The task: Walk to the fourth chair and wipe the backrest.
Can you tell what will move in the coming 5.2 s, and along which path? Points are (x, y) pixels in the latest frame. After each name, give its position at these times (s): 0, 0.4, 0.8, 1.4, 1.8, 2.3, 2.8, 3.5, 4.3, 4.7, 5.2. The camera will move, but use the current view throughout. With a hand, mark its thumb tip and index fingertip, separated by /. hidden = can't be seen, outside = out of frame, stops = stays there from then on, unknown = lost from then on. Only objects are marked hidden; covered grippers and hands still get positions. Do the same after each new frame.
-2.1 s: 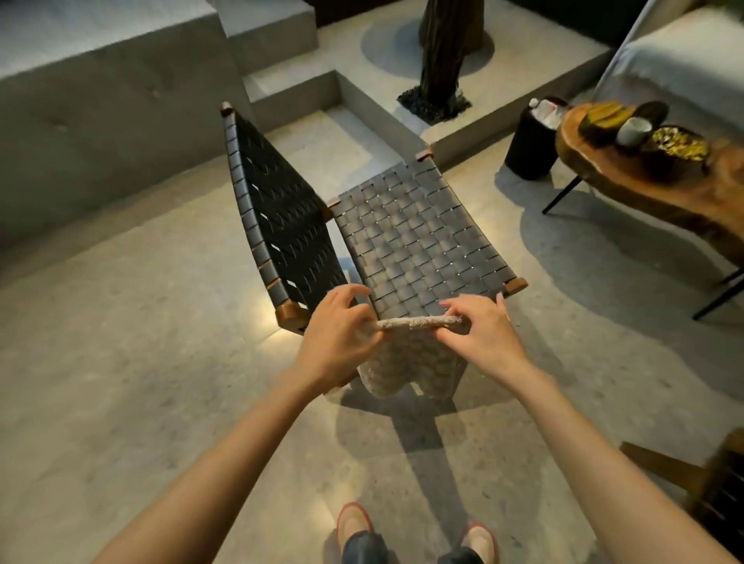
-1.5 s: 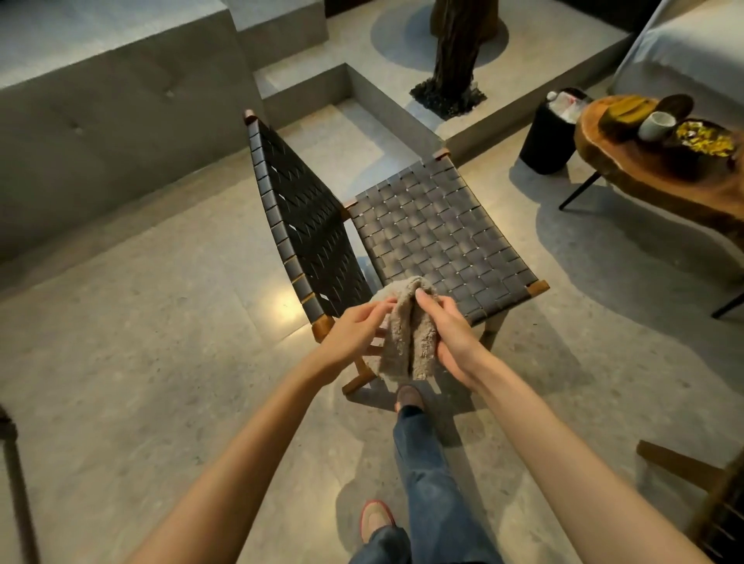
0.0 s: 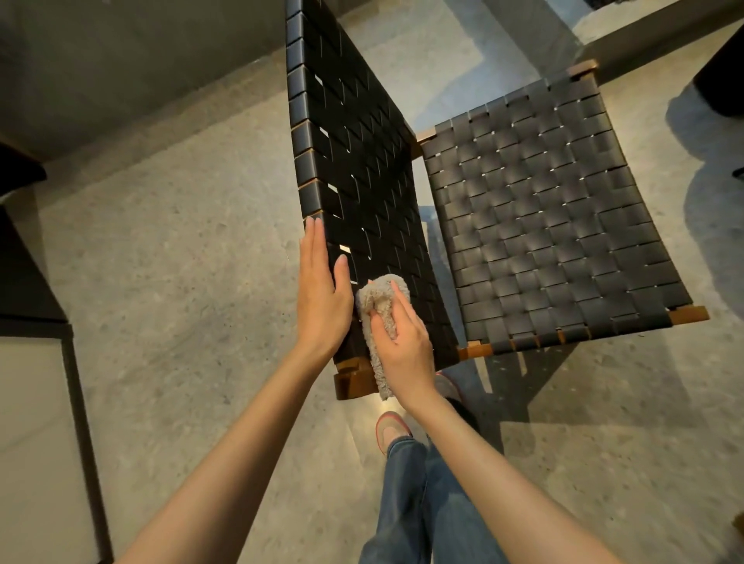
beige fluffy cleaning cloth: (381, 320) (378, 316) (403, 314) (427, 310) (402, 316) (439, 312) (407, 309) (408, 278) (351, 208) (418, 255) (337, 168)
left hand: (342, 254)/(316, 217) (342, 254)/(316, 219) (342, 257)/(316, 222) (374, 279)/(376, 251) (374, 277)/(374, 248) (394, 285)/(389, 263) (373, 256)/(375, 232) (347, 206)/(321, 166) (316, 183)/(308, 152) (335, 179)/(307, 130) (315, 167)/(304, 138)
right hand: (373, 309)/(382, 280) (369, 305)/(380, 282) (395, 303)/(398, 297) (422, 303)/(426, 300) (396, 315)/(396, 307) (437, 299)/(437, 300) (403, 297)/(402, 300) (403, 261)/(407, 262) (338, 191)/(345, 174) (419, 247)/(418, 252) (325, 156)/(330, 142)

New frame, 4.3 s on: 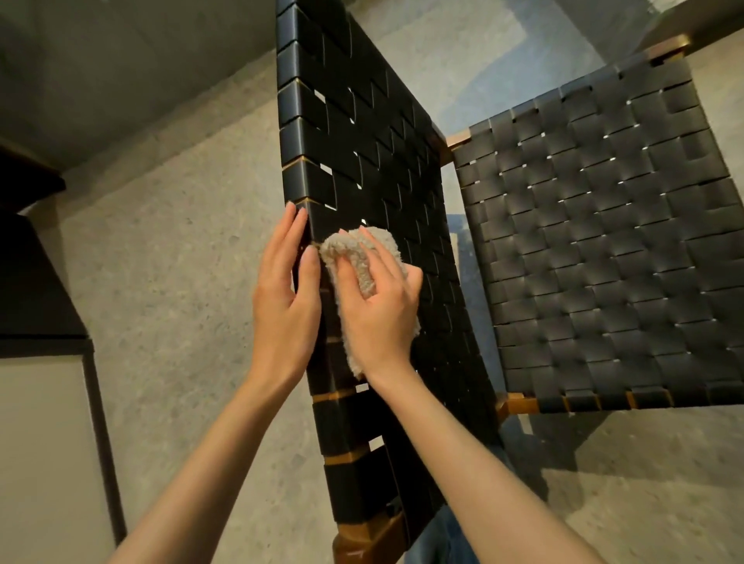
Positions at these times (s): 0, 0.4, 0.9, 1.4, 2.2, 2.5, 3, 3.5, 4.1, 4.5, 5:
beige fluffy cleaning cloth: (360, 277) (449, 297) (342, 221) (433, 264) (409, 210) (347, 144) (400, 175) (338, 124) (333, 256) (359, 434) (347, 467)
left hand: (311, 250)/(299, 206) (339, 236)/(298, 174) (311, 225)/(296, 183) (318, 229)/(299, 183) (320, 186)/(282, 140) (309, 143)/(279, 103) (307, 116)/(279, 72) (303, 114)/(281, 75) (310, 279)/(285, 237) (331, 499)/(303, 449) outside/(303, 503)
right hand: (341, 257)/(354, 228) (451, 290)/(449, 292) (325, 206)/(332, 184) (435, 248)/(427, 262) (409, 194)/(411, 195) (337, 123)/(343, 110) (397, 162)/(404, 157) (331, 101)/(336, 90) (319, 259)/(313, 224) (349, 436)/(342, 394) (357, 492)/(315, 475)

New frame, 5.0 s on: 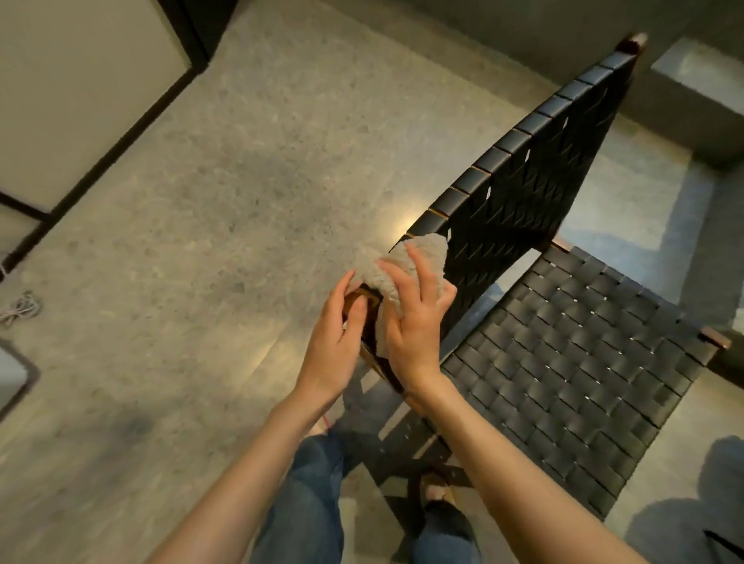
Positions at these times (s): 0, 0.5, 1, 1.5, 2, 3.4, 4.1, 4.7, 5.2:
beige fluffy cleaning cloth: (401, 273) (397, 280) (399, 321) (419, 302) (482, 240) (488, 229) (446, 318) (449, 326) (486, 292)
left hand: (363, 298)/(356, 265) (355, 306)/(337, 279) (370, 336)/(384, 316) (392, 351)/(361, 345) (418, 322)/(427, 301) (432, 318)/(438, 297) (424, 317)/(433, 298) (424, 323)/(434, 304) (423, 351)/(431, 329)
right hand: (392, 288)/(382, 259) (388, 289)/(379, 268) (388, 337)/(378, 305) (406, 309)/(405, 292) (471, 245)/(479, 225) (478, 235)/(489, 211) (434, 323)/(436, 310) (436, 330)/(442, 317) (480, 294)/(492, 277)

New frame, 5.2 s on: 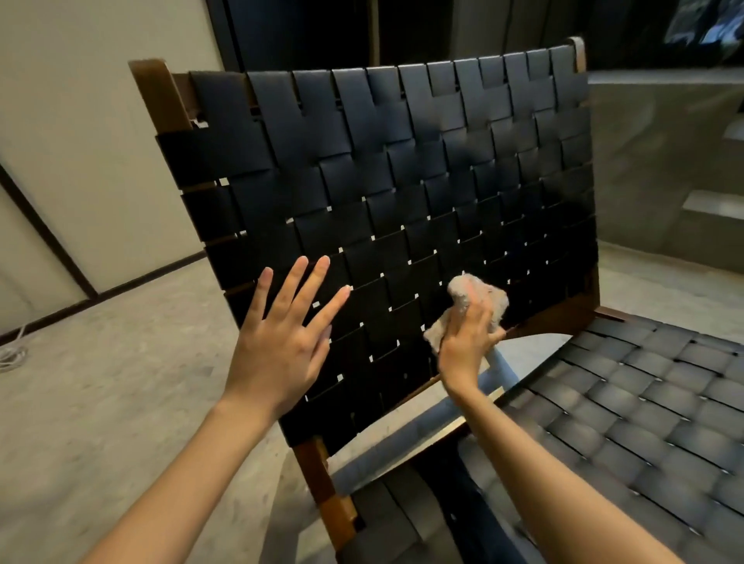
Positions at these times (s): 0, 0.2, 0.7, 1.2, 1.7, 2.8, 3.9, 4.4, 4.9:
beige fluffy cleaning cloth: (468, 309) (403, 366) (478, 323) (410, 360) (313, 397) (305, 275) (280, 147) (284, 121) (233, 114)
left hand: (328, 327)/(339, 280) (328, 324)/(340, 280) (329, 323)/(340, 282) (275, 352)/(247, 289) (239, 342)/(211, 279) (181, 275)/(193, 236) (185, 254)/(170, 191) (189, 250)/(166, 187) (204, 252)/(166, 185)
right hand: (458, 309)/(473, 284) (375, 385)/(385, 344) (469, 331)/(488, 305) (394, 361)/(408, 327) (285, 430)/(288, 379) (297, 293)/(278, 252) (266, 161)/(259, 106) (269, 146)/(264, 93) (226, 137)/(208, 79)

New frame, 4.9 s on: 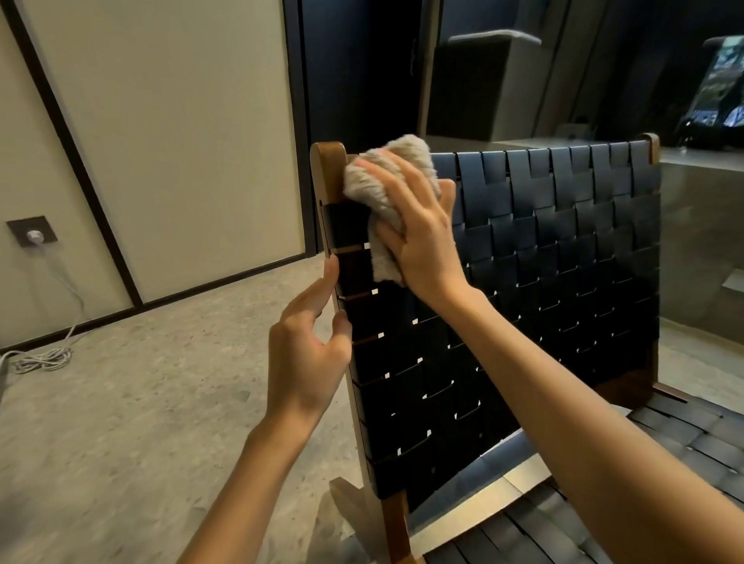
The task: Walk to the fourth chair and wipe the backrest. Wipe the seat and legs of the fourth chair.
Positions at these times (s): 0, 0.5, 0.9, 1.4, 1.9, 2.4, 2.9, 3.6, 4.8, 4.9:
beige fluffy cleaning cloth: (387, 192) (396, 334) (492, 406) (442, 413) (435, 406) outside outside (284, 40) (536, 78) (560, 85)
left hand: (347, 308)/(336, 251) (356, 339)/(341, 280) (380, 430)/(385, 359) (372, 433)/(381, 378) (316, 434)/(372, 364) outside/(208, 25) outside (251, 37)/(266, 43) (551, 69)/(552, 70) (581, 76)/(583, 81)
right hand: (377, 210)/(373, 163) (371, 349)/(379, 309) (479, 406)/(498, 379) (432, 413)/(447, 390) (433, 432)/(426, 366) outside outside (309, 30)/(322, 42) (552, 74)/(551, 81) (573, 77)/(575, 85)

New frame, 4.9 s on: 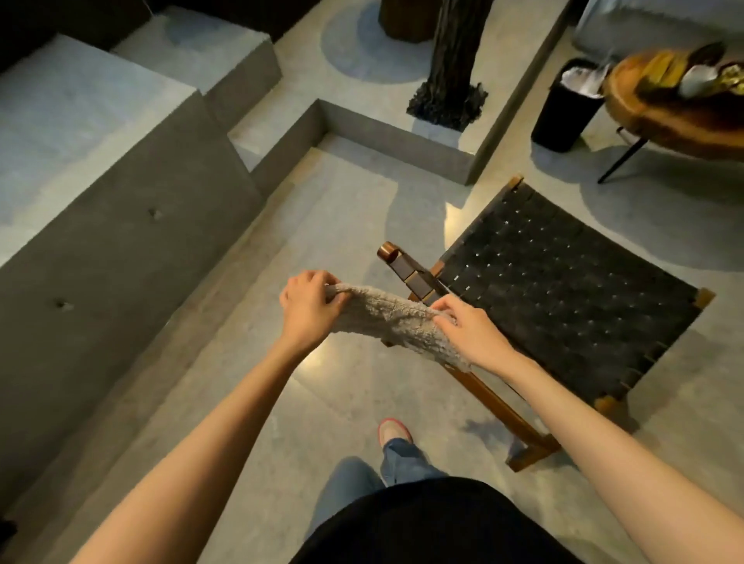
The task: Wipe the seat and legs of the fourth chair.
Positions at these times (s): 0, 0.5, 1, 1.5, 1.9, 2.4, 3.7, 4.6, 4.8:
beige fluffy cleaning cloth: (389, 321) (404, 269) (408, 274) (417, 288) (476, 334) (641, 478) (696, 502) (676, 504) (668, 500)
left hand: (344, 290)/(336, 287) (385, 227)/(385, 223) (402, 260)/(408, 239) (411, 256)/(406, 256) (467, 312)/(457, 310) (652, 484)/(621, 432) (679, 487)/(685, 458) (669, 500)/(676, 450) (645, 472)/(654, 457)
right hand: (432, 315)/(425, 313) (440, 266)/(432, 267) (432, 291)/(429, 277) (448, 299)/(443, 285) (514, 347)/(504, 342) (728, 535)/(703, 509) outside (701, 530)/(711, 512) (694, 533)/(710, 519)

